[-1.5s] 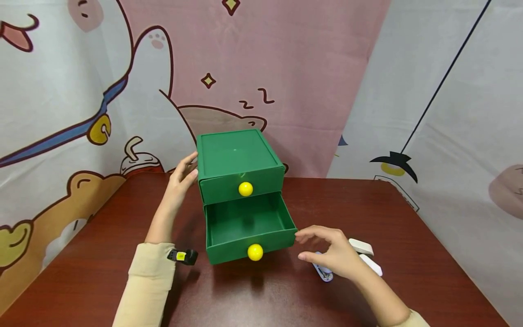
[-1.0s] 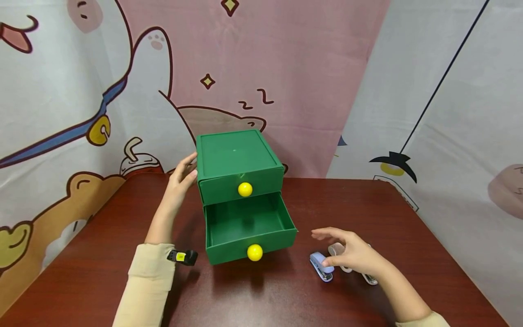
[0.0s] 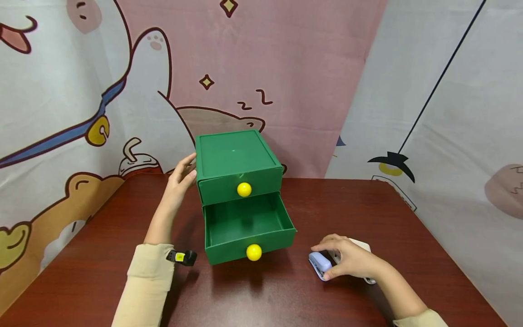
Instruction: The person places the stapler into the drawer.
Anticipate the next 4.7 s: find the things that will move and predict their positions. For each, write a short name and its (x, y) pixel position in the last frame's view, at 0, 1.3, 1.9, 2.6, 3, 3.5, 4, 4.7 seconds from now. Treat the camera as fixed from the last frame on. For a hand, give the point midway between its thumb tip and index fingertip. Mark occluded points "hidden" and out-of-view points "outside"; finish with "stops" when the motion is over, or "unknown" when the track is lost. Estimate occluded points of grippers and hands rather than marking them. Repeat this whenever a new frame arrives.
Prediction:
light blue mini stapler: (320, 265) (309, 221) (284, 208) (273, 212) (272, 215) (272, 220) stops
right hand: (323, 264) (313, 218) (287, 206) (275, 210) (273, 216) (276, 212) (304, 211) (332, 230)

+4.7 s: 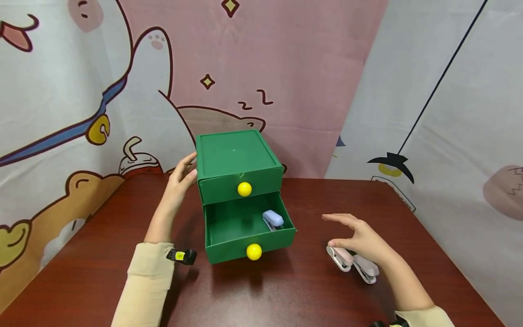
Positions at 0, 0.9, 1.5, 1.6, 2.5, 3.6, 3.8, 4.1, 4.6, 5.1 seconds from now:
pale pink mini stapler: (340, 257) (340, 257) (340, 256) (340, 257) (336, 240) (302, 216) (291, 214) (272, 213) (262, 216) (257, 219)
right hand: (331, 230) (343, 252) (343, 256) (342, 257) (338, 239) (304, 214) (292, 212) (272, 212) (261, 216) (257, 220)

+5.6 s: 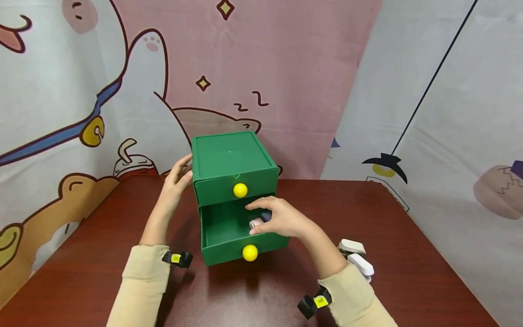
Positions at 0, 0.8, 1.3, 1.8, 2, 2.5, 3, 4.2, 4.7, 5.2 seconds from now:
cream mini stapler: (351, 247) (351, 247) (351, 247) (351, 247) (351, 247) (351, 247) (351, 247) (349, 241) (344, 231) (330, 223)
right hand: (253, 221) (278, 219) (307, 224) (332, 232) (339, 234) (350, 239) (352, 242) (349, 236) (342, 227) (329, 220)

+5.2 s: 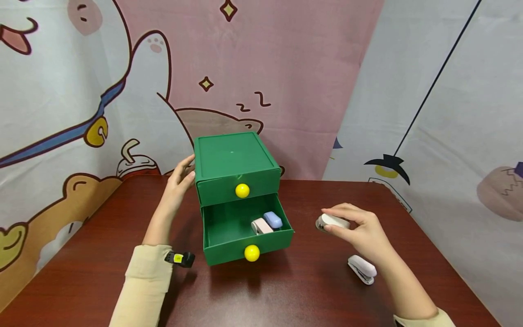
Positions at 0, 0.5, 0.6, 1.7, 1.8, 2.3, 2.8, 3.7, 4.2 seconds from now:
cream mini stapler: (332, 223) (303, 216) (298, 216) (244, 223) (243, 223) (238, 230) (231, 238) stops
right hand: (331, 221) (302, 214) (297, 214) (241, 222) (238, 223) (235, 229) (238, 224) (258, 250) (257, 260)

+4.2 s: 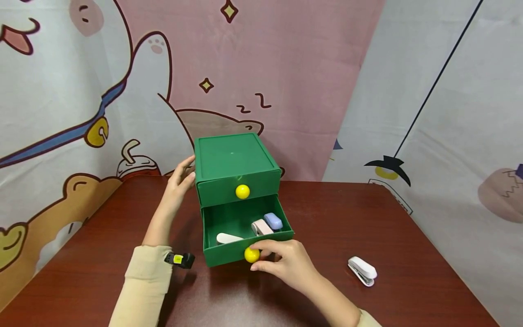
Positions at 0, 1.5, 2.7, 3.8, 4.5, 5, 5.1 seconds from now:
green drawer with yellow knob: (248, 245) (240, 215) (241, 210) stops
green drawer with yellow knob: hidden (240, 232) (241, 231) (246, 246) (249, 263) stops
right hand: (257, 261) (246, 216) (247, 233) (252, 252) (255, 275) (258, 280) (261, 278)

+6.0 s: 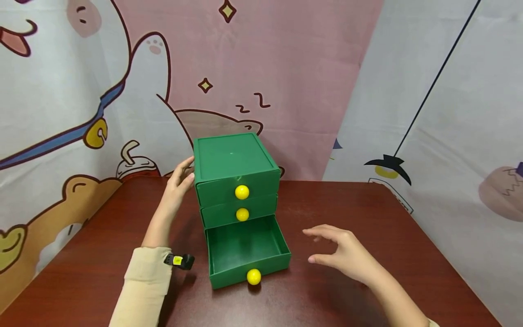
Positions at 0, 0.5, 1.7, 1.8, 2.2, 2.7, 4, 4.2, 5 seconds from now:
white mini stapler: (363, 270) (363, 270) (361, 269) (362, 269) (359, 268) (344, 248) (295, 227) (285, 228) (262, 234)
right hand: (311, 247) (342, 249) (364, 265) (365, 266) (361, 264) (348, 244) (296, 225) (286, 226) (263, 233)

